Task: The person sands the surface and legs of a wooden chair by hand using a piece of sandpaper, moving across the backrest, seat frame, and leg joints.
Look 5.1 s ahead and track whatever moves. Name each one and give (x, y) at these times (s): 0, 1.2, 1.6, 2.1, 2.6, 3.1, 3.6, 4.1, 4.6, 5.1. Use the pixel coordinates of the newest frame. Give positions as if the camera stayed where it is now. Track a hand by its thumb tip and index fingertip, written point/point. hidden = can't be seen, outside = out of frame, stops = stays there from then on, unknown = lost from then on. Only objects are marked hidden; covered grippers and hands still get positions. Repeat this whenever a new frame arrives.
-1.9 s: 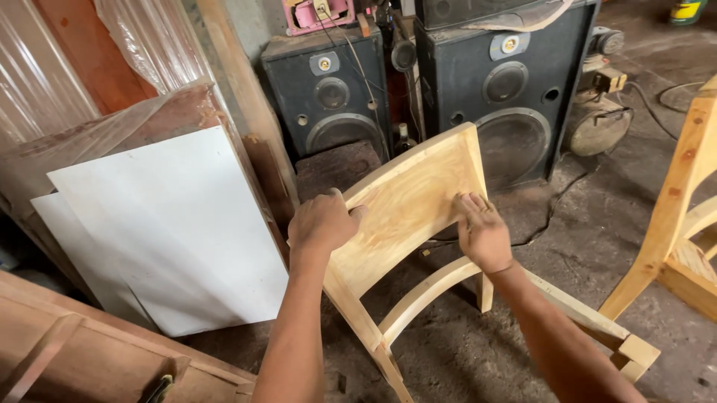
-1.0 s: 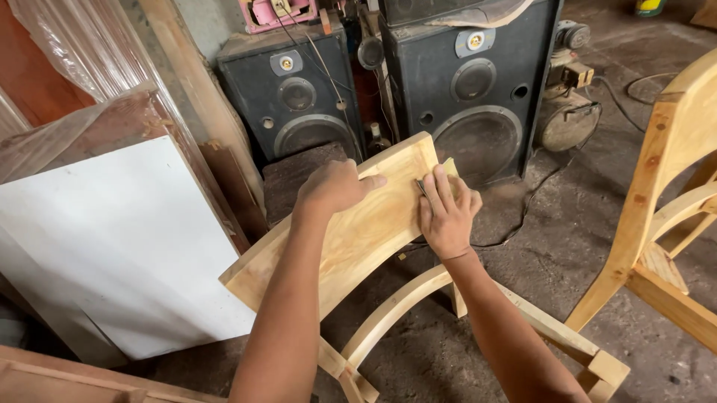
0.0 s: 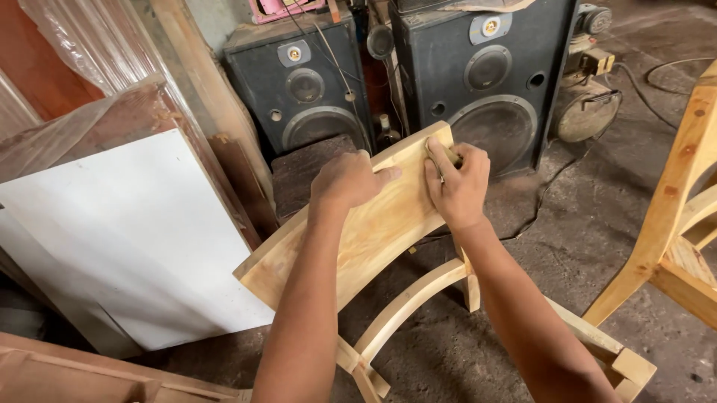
pale unfinished wooden chair frame: (367, 235) (366, 229) (364, 231) (365, 233) (362, 231) (360, 231) (360, 231) (360, 239) (379, 222) (374, 227)
folded piece of sandpaper: (446, 159) (443, 153) (433, 146) (436, 141) (451, 145) (449, 167) (466, 226) (489, 239) (469, 217) (457, 220)
left hand: (401, 171)/(364, 170) (397, 168)/(365, 180) (396, 169)/(366, 175) (396, 170)/(364, 181) (395, 170)/(362, 182) (392, 169)/(359, 182) (393, 172)/(360, 184) (392, 172)/(354, 169) (394, 149)/(356, 166) (389, 151)/(353, 170)
right hand: (436, 169)/(438, 147) (433, 162)/(436, 143) (430, 164)/(429, 140) (431, 163)/(431, 143) (443, 160)/(443, 151) (451, 194)/(448, 175) (457, 243)/(454, 224) (476, 231)/(482, 236) (461, 211)/(471, 211) (448, 217)/(460, 220)

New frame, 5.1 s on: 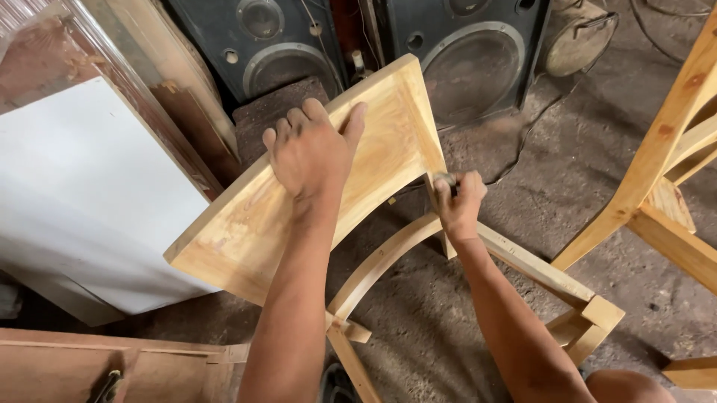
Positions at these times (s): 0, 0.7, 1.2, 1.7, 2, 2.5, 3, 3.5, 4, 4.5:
folded piece of sandpaper: (445, 182) (441, 171) (443, 186) (446, 141) (440, 147) (444, 159) (444, 185) (444, 217) (433, 193) (473, 188)
right hand: (434, 179)/(449, 182) (430, 169)/(446, 172) (433, 177)/(449, 178) (438, 155)/(452, 158) (434, 156)/(449, 158) (434, 161)/(450, 169) (433, 175)/(454, 185) (430, 211)/(438, 208) (428, 195)/(446, 189) (458, 182)/(468, 189)

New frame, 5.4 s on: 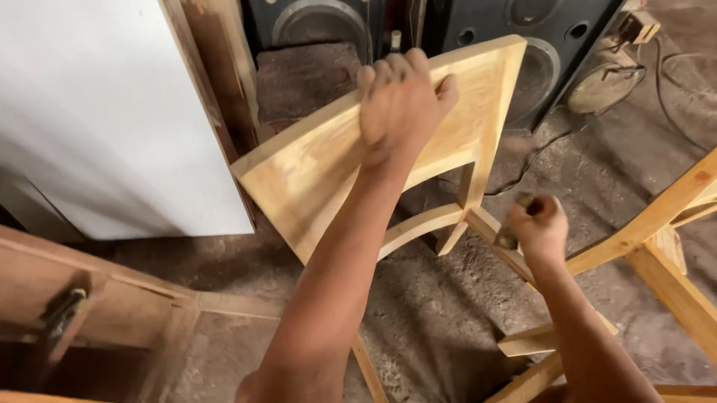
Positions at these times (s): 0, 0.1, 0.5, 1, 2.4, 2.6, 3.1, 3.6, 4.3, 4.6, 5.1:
pale unfinished wooden chair frame: (398, 166) (400, 174) (387, 184) (387, 184) (410, 174) (410, 173) (409, 170) (408, 175) (387, 185) (404, 179) (395, 180)
folded piece of sandpaper: (513, 227) (526, 236) (466, 281) (455, 260) (472, 188) (491, 185) (478, 179) (483, 217) (530, 256) (516, 247) (486, 171)
left hand: (442, 73)/(406, 82) (448, 91)/(422, 72) (466, 270)/(472, 270) (463, 261)/(462, 271) (417, 229)/(415, 225) (416, 230)/(415, 224) (416, 230)/(413, 221) (416, 233)/(416, 220) (450, 193)/(452, 174) (464, 201)/(469, 184) (438, 108)/(382, 103)
right hand: (512, 206)/(519, 205) (524, 227)/(527, 223) (467, 289)/(469, 273) (459, 284)/(459, 251) (482, 206)/(491, 198) (499, 201)/(497, 185) (488, 199)/(479, 171) (486, 228)/(484, 195) (533, 267)/(529, 243) (522, 252)/(525, 234) (483, 195)/(495, 168)

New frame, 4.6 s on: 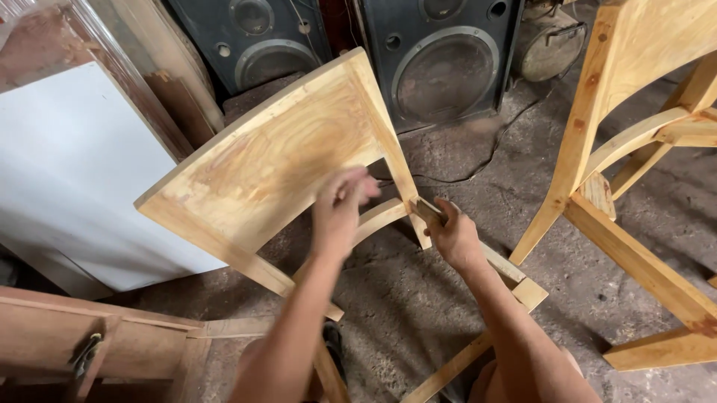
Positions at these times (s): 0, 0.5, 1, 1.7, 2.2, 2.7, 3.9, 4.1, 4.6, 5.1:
pale unfinished wooden chair frame: (300, 170) (303, 172) (305, 169) (303, 173) (312, 170) (316, 169) (297, 170) (296, 170) (304, 181) (309, 173)
folded piece of sandpaper: (429, 212) (384, 150) (388, 152) (385, 185) (363, 205) (376, 183) (284, 244) (286, 244) (303, 282) (331, 208)
left hand: (355, 179)/(360, 164) (316, 106)/(271, 112) (313, 97)/(272, 106) (315, 100)/(274, 107) (313, 118)/(277, 107) (255, 161)/(221, 161) (256, 161)/(230, 168) (254, 161)/(228, 170) (255, 168)/(229, 167) (259, 162)/(226, 174)
right hand: (431, 214)/(437, 199) (388, 171)/(389, 147) (394, 178)/(389, 154) (389, 188)/(381, 171) (368, 206)/(363, 196) (384, 169)/(378, 160) (288, 229)/(296, 227) (287, 249)/(288, 228) (293, 275)/(295, 263) (326, 233)/(330, 218)

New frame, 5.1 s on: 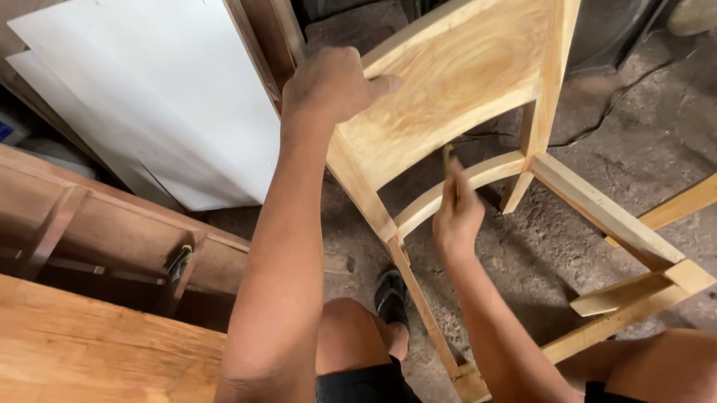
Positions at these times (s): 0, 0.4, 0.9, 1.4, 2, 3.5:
pale unfinished wooden chair frame: (448, 110) (450, 103) (444, 100) (451, 106) (455, 100) (451, 127)
folded piece of sandpaper: (450, 157) (453, 158) (509, 121) (478, 146) (518, 132) (475, 35)
left hand: (400, 89)/(353, 102) (401, 82)/(356, 98) (402, 91)/(359, 102) (404, 95)/(357, 100) (398, 67)/(362, 80) (335, 0)/(348, 9)
right hand: (441, 186)/(446, 168) (451, 176)/(443, 164) (513, 115)/(506, 108) (483, 145)/(485, 137) (525, 142)/(510, 137) (469, 58)/(460, 49)

